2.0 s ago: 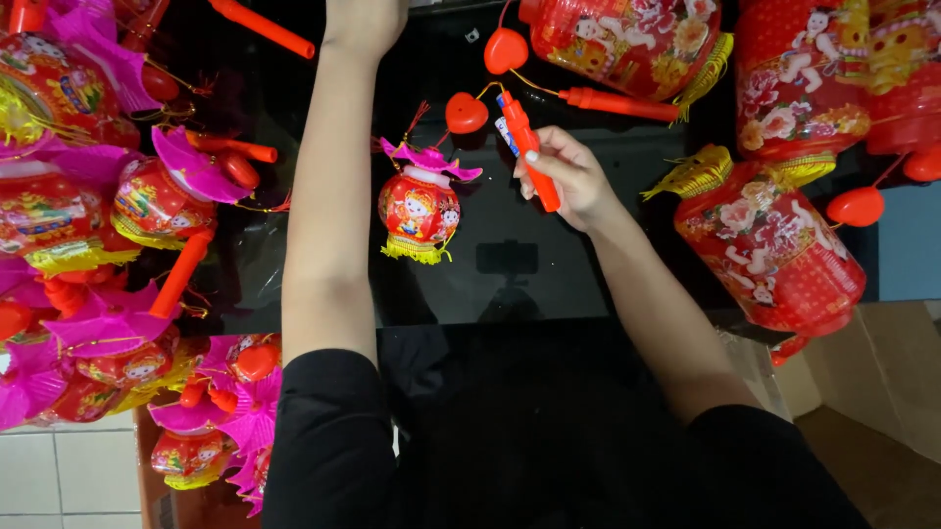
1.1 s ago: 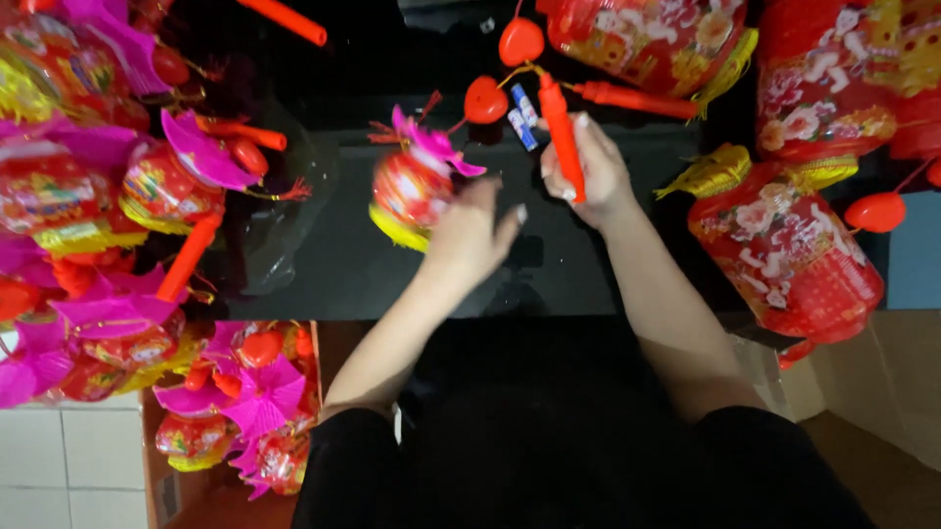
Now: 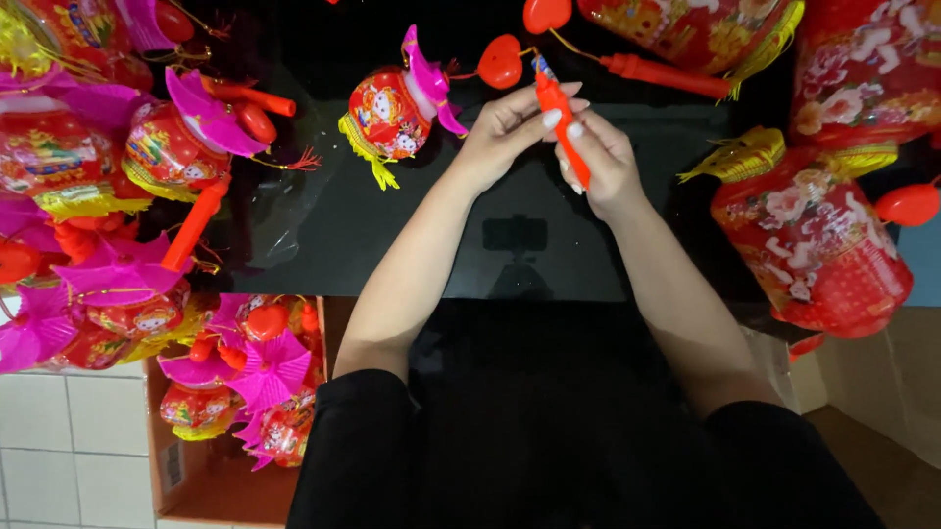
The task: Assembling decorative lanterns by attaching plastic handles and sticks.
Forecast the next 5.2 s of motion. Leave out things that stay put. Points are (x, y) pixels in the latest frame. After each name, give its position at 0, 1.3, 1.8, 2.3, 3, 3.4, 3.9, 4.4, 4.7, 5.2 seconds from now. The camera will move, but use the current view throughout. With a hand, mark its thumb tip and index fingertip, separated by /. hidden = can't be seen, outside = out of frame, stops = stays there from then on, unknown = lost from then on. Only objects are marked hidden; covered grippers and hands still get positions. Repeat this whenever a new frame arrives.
red plastic handle tube: (563, 129) (543, 102) (547, 101) (544, 97) (537, 98) (540, 99) (582, 95) (483, 89) (474, 83) (511, 91)
blue and white battery: (545, 95) (545, 95) (545, 95) (545, 95) (545, 95) (545, 95) (545, 95) (545, 95) (533, 92) (582, 34)
left hand: (558, 118)/(577, 89) (501, 76)/(520, 48) (502, 77)/(520, 47) (498, 74)/(516, 45) (500, 76)/(515, 44) (500, 75)/(515, 45) (492, 65)/(521, 60) (468, 60)/(489, 68) (478, 61)/(495, 80) (513, 112)/(512, 122)
right hand: (574, 124)/(556, 135) (560, 140)/(579, 116) (567, 137)/(584, 117) (567, 133)/(585, 119) (576, 126)/(566, 115) (575, 127)/(565, 112) (582, 131)/(598, 118) (587, 111)/(589, 98) (541, 103)/(538, 79) (597, 37)/(607, 18)

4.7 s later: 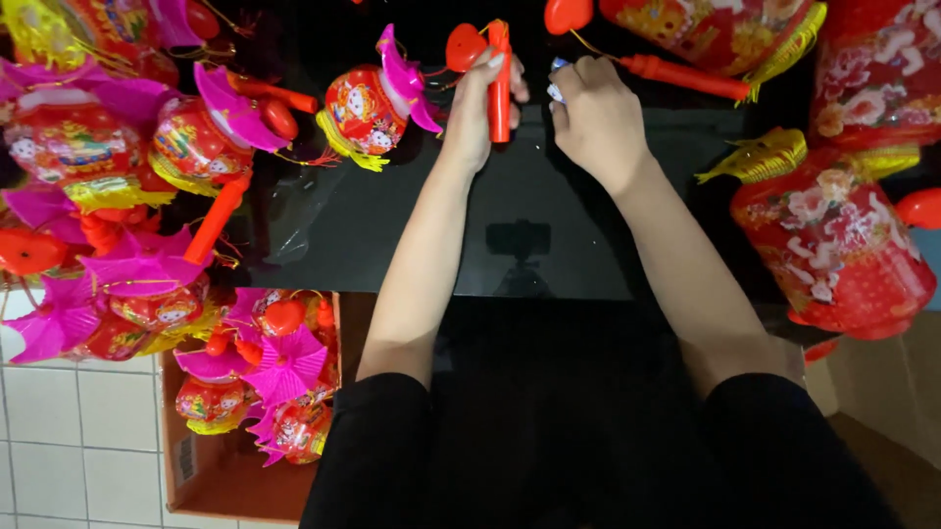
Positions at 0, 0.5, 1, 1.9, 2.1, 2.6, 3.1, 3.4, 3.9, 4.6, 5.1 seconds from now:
red plastic handle tube: (498, 82) (536, 91) (556, 102) (548, 104) (544, 100) (524, 110) (540, 117) (544, 116) (549, 116) (575, 81) (551, 99)
blue and white battery: (556, 93) (609, 36) (591, 51) (564, 79) (560, 74) hidden hidden hidden hidden hidden hidden
blue and white battery: (560, 65) (560, 65) (560, 65) (560, 65) (560, 65) (590, 53) (597, 48) (599, 63) (590, 69) (601, 23) (531, 60)
left hand: (503, 61)/(519, 80) (538, 112)/(535, 121) (547, 108)/(545, 127) (542, 80)/(538, 89) (537, 76)/(538, 80) (511, 70)/(524, 87) (539, 83)/(540, 97) (541, 86)/(542, 100) (543, 86)/(545, 96) (521, 68)/(532, 60) (509, 62)/(519, 54)
right hand: (561, 104)/(559, 81) (622, 39)/(633, 21) (609, 50)/(620, 35) (580, 83)/(572, 45) (590, 67)/(589, 40) (587, 72)/(581, 34) (600, 61)/(608, 40) (593, 70)/(588, 60) (580, 85)/(554, 63) (576, 77)/(580, 55) (538, 103)/(544, 78)

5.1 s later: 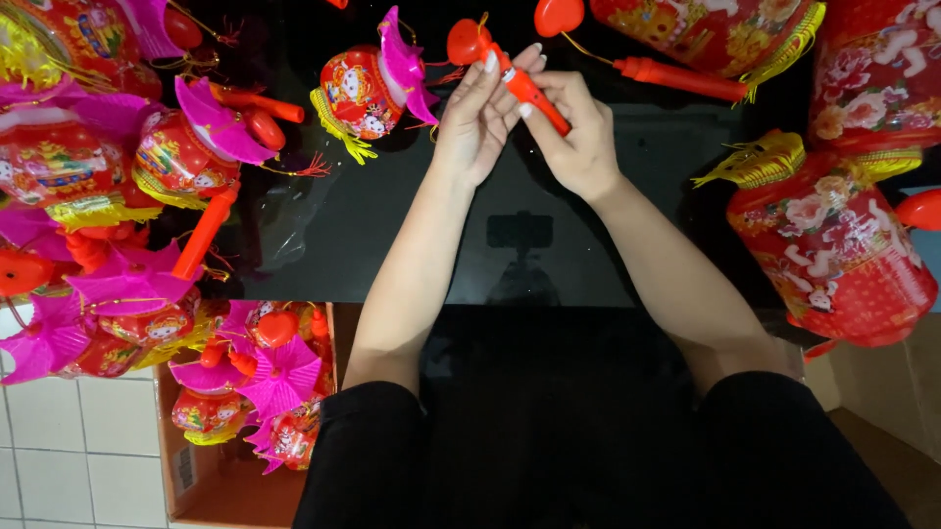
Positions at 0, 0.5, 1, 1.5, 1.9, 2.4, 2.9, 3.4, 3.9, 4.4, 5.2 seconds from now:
red plastic handle tube: (540, 103) (540, 96) (529, 91) (537, 101) (537, 107) (536, 109) (533, 115) (535, 118) (529, 120) (532, 123) (537, 117)
left hand: (496, 66)/(506, 57) (514, 76)/(522, 68) (508, 81)/(518, 60) (513, 80)/(528, 55) (510, 80)/(528, 53) (509, 84)/(529, 53) (506, 86)/(525, 59) (512, 91)/(525, 68) (510, 96)/(525, 78) (521, 87)/(511, 91) (518, 80)/(546, 67)
right hand: (527, 108)/(532, 82) (534, 103)/(545, 80) (529, 110)/(523, 87) (529, 108)/(535, 100) (529, 108)/(534, 103) (535, 100)/(524, 107) (536, 102)/(517, 107) (524, 110)/(535, 120) (538, 102)/(516, 138) (523, 104)/(505, 114) (536, 91)/(530, 127)

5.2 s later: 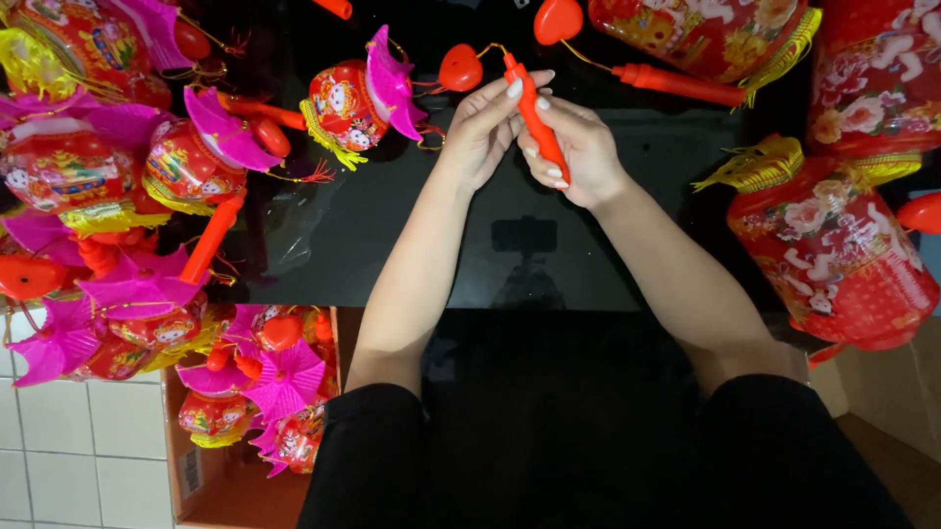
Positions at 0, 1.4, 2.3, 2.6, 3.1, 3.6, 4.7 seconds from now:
small red lantern with pink top and yellow fringe: (351, 104) (365, 97) (495, 140) (495, 195) (502, 197) (513, 223) (517, 255)
red plastic handle tube: (538, 123) (563, 90) (590, 108) (565, 175) (551, 189) (555, 191) (577, 231)
left hand: (518, 87)/(547, 75) (397, 125)/(366, 56) (475, 95)/(499, 113) (484, 160)/(494, 160) (486, 171)/(489, 173) (537, 222)/(501, 188) (486, 275)/(506, 264)
right hand: (537, 98)/(531, 133) (564, 78)/(544, 88) (603, 76)/(576, 93) (576, 147)/(554, 159) (566, 162)/(547, 171) (561, 171)/(551, 169) (570, 276)/(561, 280)

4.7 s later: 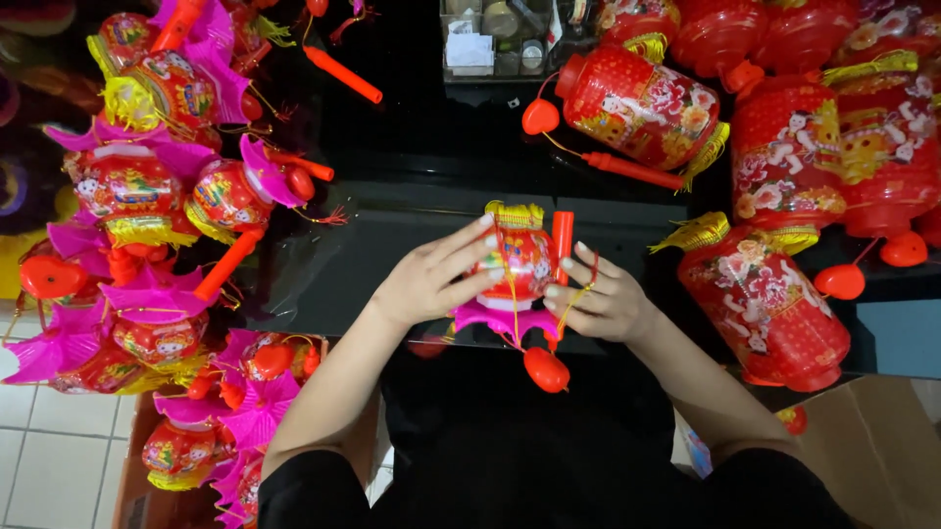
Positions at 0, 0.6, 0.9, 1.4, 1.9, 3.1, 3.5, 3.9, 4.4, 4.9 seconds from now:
small red lantern with pink top and yellow fringe: (513, 267) (444, 226) (399, 174) stops
red plastic handle tube: (560, 267) (533, 205) (546, 202) (545, 174) (546, 172) (540, 160) (536, 163) (533, 163) (535, 161) (545, 172)
left hand: (486, 287)/(504, 275) (444, 222)/(418, 225) (445, 218)/(440, 211) (539, 152)/(551, 143) (522, 150)/(537, 140) (510, 140)/(519, 127) (510, 141)/(519, 129) (509, 142)/(518, 129) (508, 136)/(518, 128) (498, 133)/(514, 130)
right hand: (554, 307)/(547, 309) (533, 184)/(517, 186) (550, 174)/(533, 175) (552, 179)/(551, 166) (555, 183)/(558, 172) (571, 173)/(565, 175) (570, 173)/(564, 182) (569, 175)/(561, 179) (567, 176)/(558, 179) (551, 192)/(557, 176)

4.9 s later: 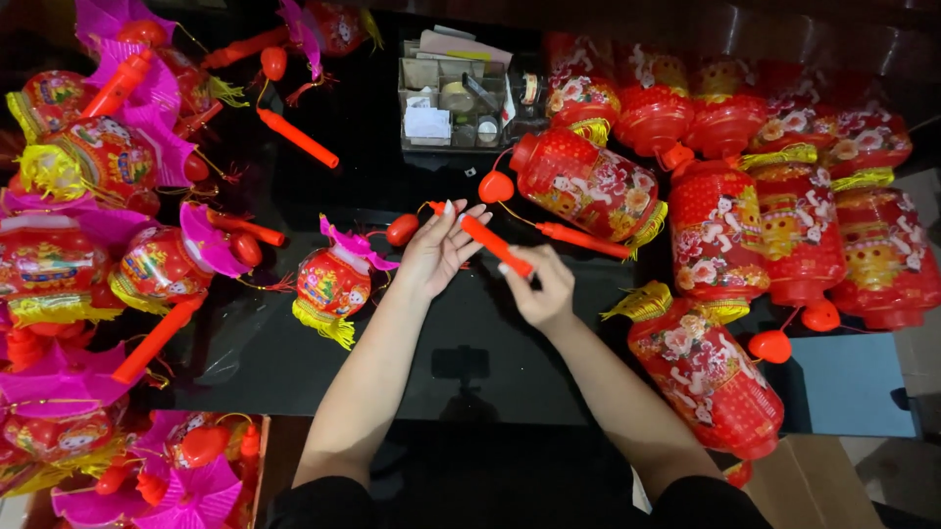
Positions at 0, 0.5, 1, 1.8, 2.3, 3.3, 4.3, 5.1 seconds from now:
red plastic handle tube: (497, 247) (467, 286) (505, 265) (551, 249) (519, 284) (524, 250) (488, 238) (490, 246)
blue and white battery: hidden (455, 238) (482, 258) (485, 272) (487, 248) (513, 244) (506, 241) (506, 241)
left hand: (452, 206)/(467, 201) (447, 207)/(462, 207) (490, 234)/(502, 241) (500, 242)/(504, 255) (480, 223)/(486, 222) (481, 219)/(492, 216) (460, 212)/(473, 207) (461, 217)/(472, 202)
right hand: (503, 265)/(508, 251) (473, 313)/(469, 311) (536, 249)/(530, 236) (601, 236)/(577, 230) (507, 254)/(507, 248) (507, 254)/(520, 226) (502, 270)/(499, 268) (495, 271)/(510, 259)

